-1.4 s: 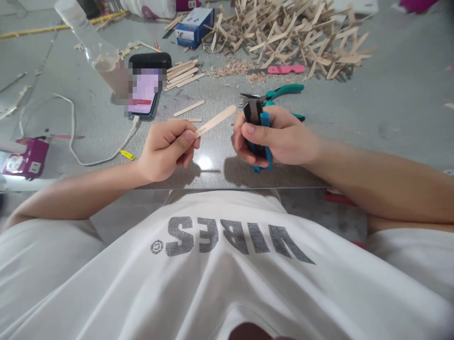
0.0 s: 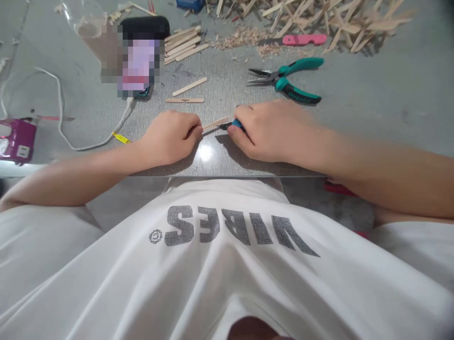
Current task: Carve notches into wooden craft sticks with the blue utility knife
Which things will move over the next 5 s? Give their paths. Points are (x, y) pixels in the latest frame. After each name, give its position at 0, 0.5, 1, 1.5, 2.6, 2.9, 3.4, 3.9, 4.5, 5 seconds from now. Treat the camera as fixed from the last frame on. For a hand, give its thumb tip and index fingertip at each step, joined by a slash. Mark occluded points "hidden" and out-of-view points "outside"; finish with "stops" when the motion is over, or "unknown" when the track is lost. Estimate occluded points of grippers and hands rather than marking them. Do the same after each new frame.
blue utility knife: (237, 124) (223, 131) (223, 130) (222, 129) (223, 129) (223, 126) (226, 124) (224, 127) (222, 126) (223, 123)
notched wooden craft stick: (216, 125) (214, 128) (213, 127) (213, 125) (213, 124) (213, 121) (213, 119) (214, 123) (213, 125) (215, 115)
left hand: (197, 130)/(195, 140) (200, 132)/(193, 144) (201, 132)/(195, 143) (200, 131)/(195, 144) (196, 130)/(194, 144) (209, 125)/(194, 140) (201, 124)/(197, 139) (203, 129)/(195, 140) (202, 130)/(193, 140) (206, 123)/(197, 138)
right hand: (226, 130)/(236, 129) (212, 137)/(225, 138) (206, 138)/(228, 141) (209, 137)/(224, 134) (207, 137)/(223, 134) (214, 132)/(225, 119) (218, 130)/(231, 121) (215, 131)/(228, 125) (215, 131)/(228, 130) (215, 127)/(225, 117)

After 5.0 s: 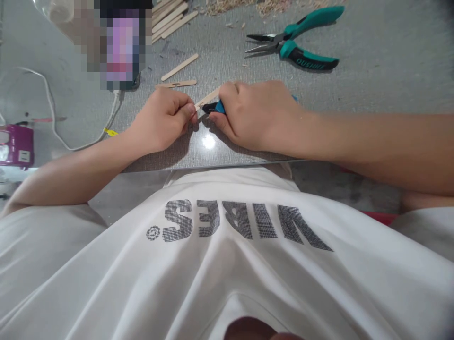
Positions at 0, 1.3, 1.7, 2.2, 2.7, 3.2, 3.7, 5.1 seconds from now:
notched wooden craft stick: (208, 98) (208, 110) (208, 111) (208, 94) (208, 98) (209, 111) (208, 111) (208, 97)
left hand: (199, 110)/(190, 127) (197, 117)/(189, 131) (198, 118)/(191, 133) (201, 108)/(192, 126) (194, 109)/(192, 128) (194, 118)/(192, 131) (196, 119)/(188, 132) (197, 108)/(194, 128)
right hand: (210, 113)/(221, 101) (211, 117)/(225, 112) (210, 119)/(222, 110) (209, 112)/(223, 96) (210, 114)/(224, 100) (211, 121)/(227, 114) (210, 121)/(223, 112) (211, 115)/(223, 100)

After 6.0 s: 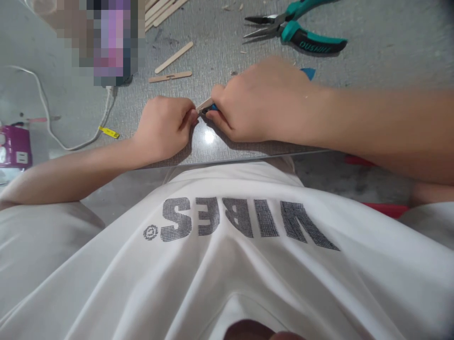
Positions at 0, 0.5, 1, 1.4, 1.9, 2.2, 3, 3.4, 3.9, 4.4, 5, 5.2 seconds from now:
blue utility knife: (214, 108) (213, 106) (214, 99) (218, 97) (218, 103) (216, 102) (211, 104) (212, 102) (216, 98) (216, 100) (216, 103) (215, 104)
notched wooden craft stick: (205, 104) (204, 97) (202, 83) (203, 84) (205, 95) (204, 100) (202, 100) (201, 97) (200, 90) (203, 93) (203, 99) (204, 100)
left hand: (191, 114)/(188, 131) (191, 110)/(189, 128) (194, 102)/(189, 121) (188, 98)/(189, 119) (196, 107)/(189, 123) (192, 110)/(186, 122) (192, 111)/(185, 123) (195, 106)/(186, 123) (194, 102)/(185, 119) (191, 104)/(188, 120) (192, 108)/(186, 121) (190, 110)/(184, 122)
right hand: (206, 114)/(224, 108) (204, 113)/(220, 99) (203, 109)/(219, 89) (203, 104)/(221, 88) (207, 112)/(218, 98) (206, 110)/(222, 100) (202, 111)/(218, 101) (201, 111)/(216, 98) (204, 106)/(221, 88) (205, 110)/(221, 93) (207, 111)/(220, 97) (207, 111)/(220, 99)

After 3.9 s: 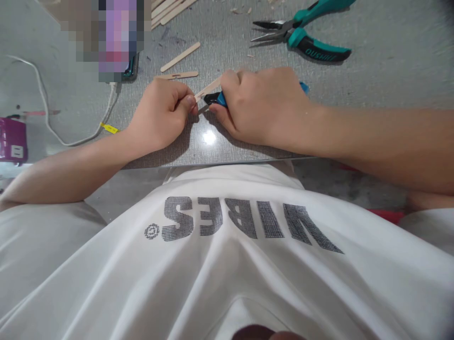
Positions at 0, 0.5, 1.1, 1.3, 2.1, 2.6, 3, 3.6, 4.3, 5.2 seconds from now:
blue utility knife: (221, 98) (222, 100) (221, 104) (220, 105) (216, 105) (218, 102) (219, 99) (224, 98) (226, 98) (244, 74)
notched wooden craft stick: (207, 90) (208, 93) (209, 99) (209, 100) (208, 102) (209, 94) (209, 87) (210, 83) (211, 88) (210, 77)
left hand: (200, 101)/(190, 119) (196, 104)/(192, 119) (197, 108)/(190, 120) (195, 110)/(189, 122) (194, 111)/(188, 123) (207, 106)/(192, 123) (210, 103)/(193, 119) (199, 100)/(193, 118) (201, 101)/(193, 118) (207, 88)/(194, 112)
right hand: (209, 107)/(226, 89) (211, 110)/(226, 94) (212, 111)/(225, 98) (212, 112)/(225, 100) (208, 112)/(222, 104) (209, 109)/(222, 95) (211, 107)/(223, 89) (214, 106)/(225, 86) (215, 107)/(231, 89) (222, 82)/(242, 62)

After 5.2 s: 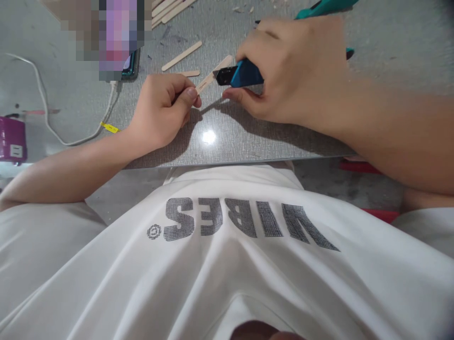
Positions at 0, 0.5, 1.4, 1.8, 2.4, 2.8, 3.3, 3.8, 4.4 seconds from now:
blue utility knife: (245, 74) (238, 92) (232, 99) (222, 103) (223, 101) (227, 99) (226, 96) (221, 102) (223, 99)
notched wooden craft stick: (211, 76) (212, 79) (213, 87) (211, 97) (211, 93) (211, 94) (211, 90) (211, 97) (211, 96)
left hand: (208, 88)/(195, 112) (203, 97)/(194, 113) (210, 100)/(193, 116) (207, 106)/(191, 121) (207, 101)/(194, 122) (201, 104)/(190, 120) (203, 99)/(192, 115) (201, 107)/(197, 122) (200, 105)/(198, 122)
right hand: (223, 82)/(243, 62) (217, 106)/(232, 83) (215, 114)/(231, 97) (215, 113)/(228, 99) (214, 113)/(223, 95) (216, 112)/(231, 93) (214, 109)/(230, 93) (213, 109)/(226, 101) (215, 106)/(229, 101)

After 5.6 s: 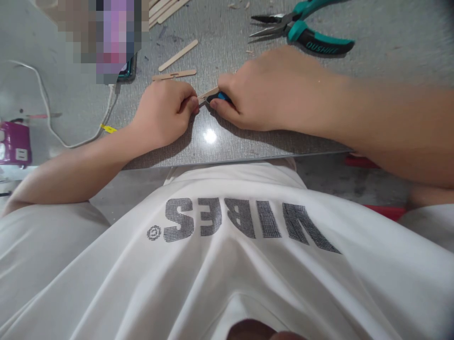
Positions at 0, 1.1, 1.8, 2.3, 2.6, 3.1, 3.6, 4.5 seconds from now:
blue utility knife: (222, 95) (222, 97) (225, 94) (232, 86) (225, 93) (223, 96) (217, 102) (216, 102)
notched wooden craft stick: (208, 94) (206, 93) (208, 87) (208, 81) (210, 92) (210, 95) (208, 99) (206, 95)
left hand: (197, 104)/(192, 116) (202, 101)/(188, 118) (196, 96)/(187, 113) (190, 93)/(186, 109) (192, 103)/(193, 117) (199, 105)/(193, 117) (196, 111)/(190, 124) (198, 111)/(192, 125)
right hand: (212, 103)/(231, 102) (211, 106)/(228, 91) (214, 102)/(232, 85) (217, 88)/(244, 88) (212, 99)/(238, 90) (212, 104)/(234, 94) (208, 111)/(224, 97) (208, 109)/(225, 98)

